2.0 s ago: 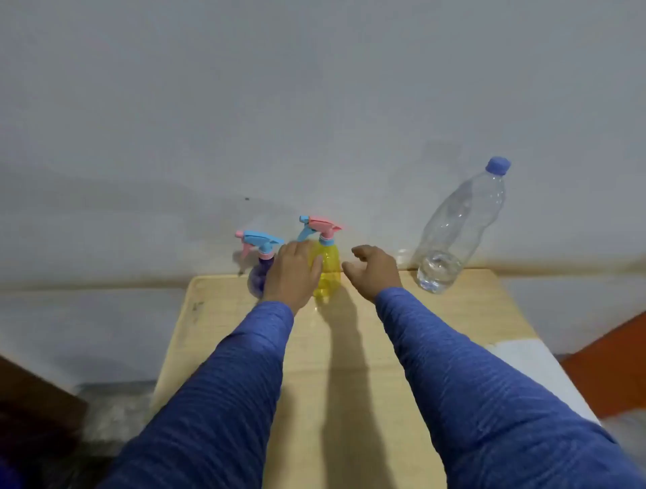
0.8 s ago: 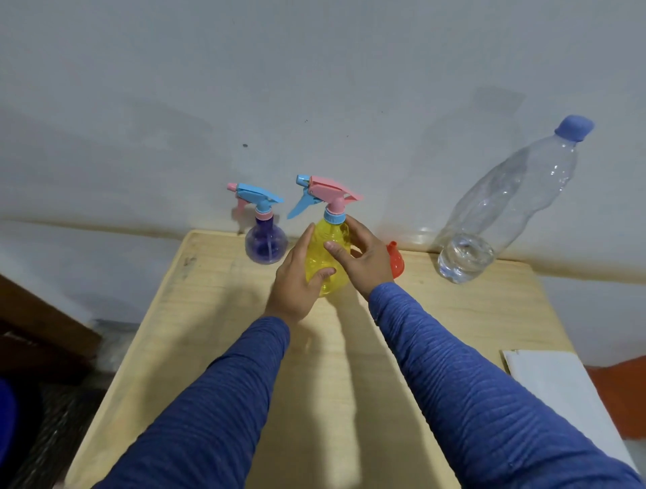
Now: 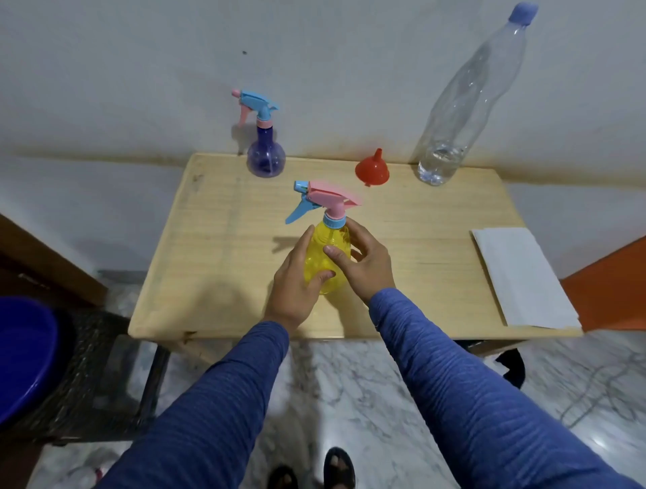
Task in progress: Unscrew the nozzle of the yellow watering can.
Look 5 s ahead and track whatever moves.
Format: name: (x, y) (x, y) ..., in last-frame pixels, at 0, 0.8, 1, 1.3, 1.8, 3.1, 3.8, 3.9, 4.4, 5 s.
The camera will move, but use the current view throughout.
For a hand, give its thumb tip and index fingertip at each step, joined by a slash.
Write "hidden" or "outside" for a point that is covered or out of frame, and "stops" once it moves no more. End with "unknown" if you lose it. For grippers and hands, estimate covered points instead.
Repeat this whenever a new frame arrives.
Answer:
yellow spray bottle body: (328, 258) (340, 251) (339, 251) (338, 250) (340, 251) (341, 250) (345, 251) stops
pink spray nozzle with blue trigger: (329, 199) (348, 194) (349, 199) (356, 199) (352, 200) (366, 202) (362, 211) (360, 206) (349, 94) (392, 141)
left hand: (328, 271)/(308, 224) (343, 261)/(324, 218) (345, 260)/(322, 224) (343, 261)/(323, 221) (343, 261)/(323, 220) (345, 264)/(325, 222) stops
right hand: (324, 248)/(337, 217) (337, 218)/(353, 207) (344, 219)/(346, 204) (345, 220)/(350, 203) (341, 222)/(353, 205) (349, 222)/(354, 213) (352, 224)/(348, 204) (350, 223)/(350, 201) (348, 129)/(363, 111) (392, 160)/(398, 163)

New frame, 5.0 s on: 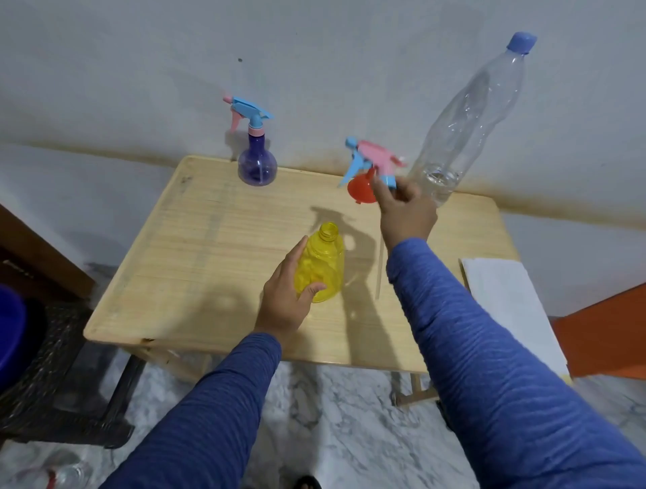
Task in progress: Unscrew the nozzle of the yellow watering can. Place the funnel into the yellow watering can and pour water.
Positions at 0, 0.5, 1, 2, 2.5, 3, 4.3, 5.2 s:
yellow spray bottle body: (321, 264) (321, 264) (324, 262) (335, 257) (328, 264) (324, 265) (329, 266) (329, 266)
pink spray nozzle with blue trigger: (376, 158) (373, 259) stops
red funnel: (363, 187) (363, 187) (363, 187) (367, 188) (368, 184) (370, 190) (347, 215) (347, 215)
left hand: (322, 282)/(302, 236) (323, 282)/(303, 238) (328, 278)/(303, 235) (337, 271)/(307, 232) (329, 277)/(303, 237) (320, 282)/(301, 235) (300, 272)/(286, 240) (443, 69)/(420, 58)
right hand: (373, 178)/(381, 182) (370, 270)/(378, 272) (372, 217)/(397, 202) (360, 203)/(372, 174) (380, 190)/(381, 168) (390, 200)/(384, 182) (380, 205)/(382, 174) (547, 75)/(548, 57)

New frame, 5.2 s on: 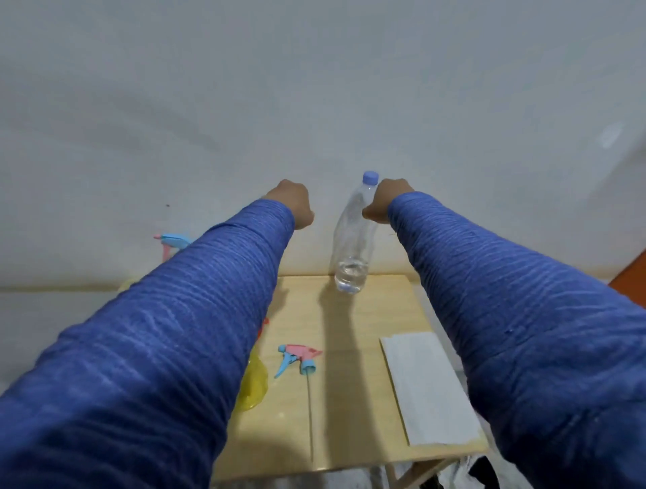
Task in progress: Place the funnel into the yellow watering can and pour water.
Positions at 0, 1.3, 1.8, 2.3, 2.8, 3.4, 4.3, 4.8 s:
large clear plastic bottle: (356, 237) (373, 289) (385, 331) (387, 334) (392, 336) (392, 335) (394, 327) (400, 327)
blue bottle cap: (370, 177) (386, 219) (406, 262) (405, 263) (410, 262) (407, 257) (426, 373) (419, 390)
left hand: (308, 209)/(295, 199) (395, 276)/(360, 229) (413, 325)/(377, 265) (414, 318)/(378, 268) (415, 320)/(380, 268) (414, 317)/(378, 265) (405, 316)/(367, 272) (418, 322)/(359, 274)
right hand: (374, 209)/(377, 194) (382, 232)/(384, 210) (393, 265)/(404, 250) (397, 268)/(396, 252) (395, 265)/(400, 251) (403, 262)/(402, 229) (420, 376)/(420, 361) (402, 364)/(415, 321)

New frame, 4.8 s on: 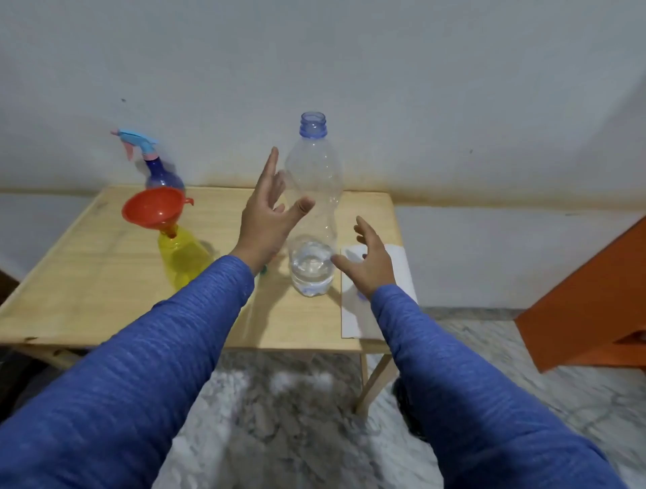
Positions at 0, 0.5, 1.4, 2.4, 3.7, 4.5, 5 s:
yellow spray bottle body: (186, 257) (190, 256) (204, 261) stops
large clear plastic bottle: (313, 207) (284, 203) (224, 207) (260, 199) (267, 186) (272, 183) (243, 205)
left hand: (320, 194)/(278, 151) (211, 252)/(156, 245) (186, 250)/(164, 235) stops
right hand: (331, 257)/(356, 218) (265, 218)/(301, 156) (236, 228)/(213, 158) (258, 226)/(224, 163) (257, 213)/(219, 156) (259, 210)/(218, 154) (251, 223)/(228, 156)

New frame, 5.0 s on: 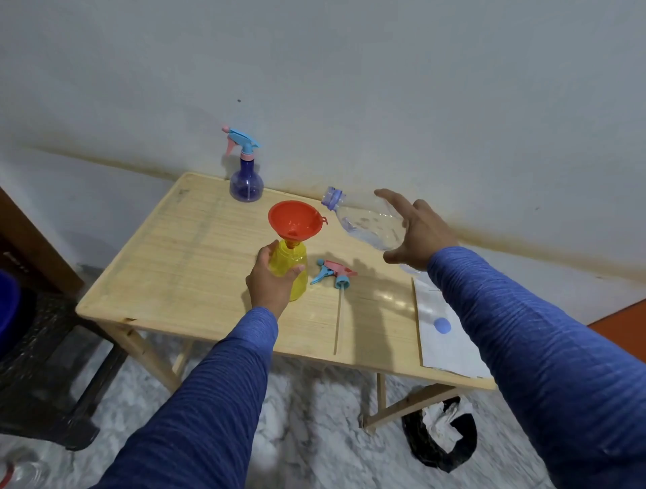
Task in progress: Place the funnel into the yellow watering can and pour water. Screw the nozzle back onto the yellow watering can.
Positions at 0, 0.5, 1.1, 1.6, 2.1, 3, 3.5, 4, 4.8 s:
pink spray nozzle with blue trigger: (336, 270) (336, 270) (336, 270) (336, 270) (336, 270) (336, 270) (336, 270) (330, 266) (369, 146)
red funnel: (295, 222) (295, 222) (295, 222) (295, 222) (295, 222) (328, 195) (311, 242) (316, 245) (316, 245)
large clear plastic bottle: (394, 240) (430, 222) (436, 248) (441, 253) (451, 250) stops
right hand: (386, 254)/(378, 190) (411, 224)/(462, 173) (413, 248)/(475, 222) (408, 271)/(461, 271) (332, 247)/(353, 228) (351, 198)/(348, 190) (323, 237)/(319, 235) (336, 263)/(354, 255) (356, 168)/(366, 170)

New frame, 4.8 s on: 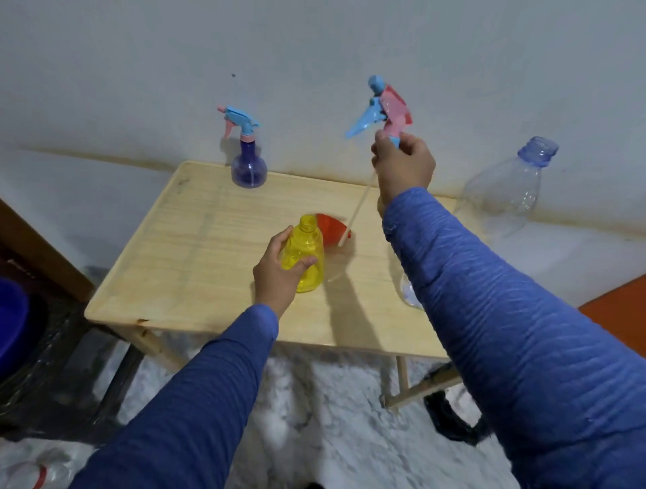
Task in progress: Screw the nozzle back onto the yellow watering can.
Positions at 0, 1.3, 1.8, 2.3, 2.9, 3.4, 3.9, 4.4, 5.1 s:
yellow spray bottle body: (304, 255) (300, 258) (300, 259) (301, 260) (301, 259) (301, 259) (301, 260) (300, 259) (326, 281)
pink spray nozzle with blue trigger: (390, 108) (303, 208) (302, 204) (310, 200) (314, 201) (315, 202) (316, 204) (316, 204) (324, 191)
left hand: (316, 258)/(294, 227) (308, 256)/(293, 229) (313, 257)/(295, 228) (313, 256)/(294, 229) (316, 255)/(296, 232) (315, 256)/(295, 233) (315, 257)/(294, 234) (311, 257)/(293, 231) (256, 246)/(232, 232)
right hand: (374, 136)/(385, 137) (297, 225)/(302, 218) (298, 225)/(302, 217) (296, 227)/(305, 215) (299, 225)/(303, 224) (293, 230)/(305, 218) (294, 228)/(304, 223) (296, 231)/(333, 221) (300, 215)/(309, 205)

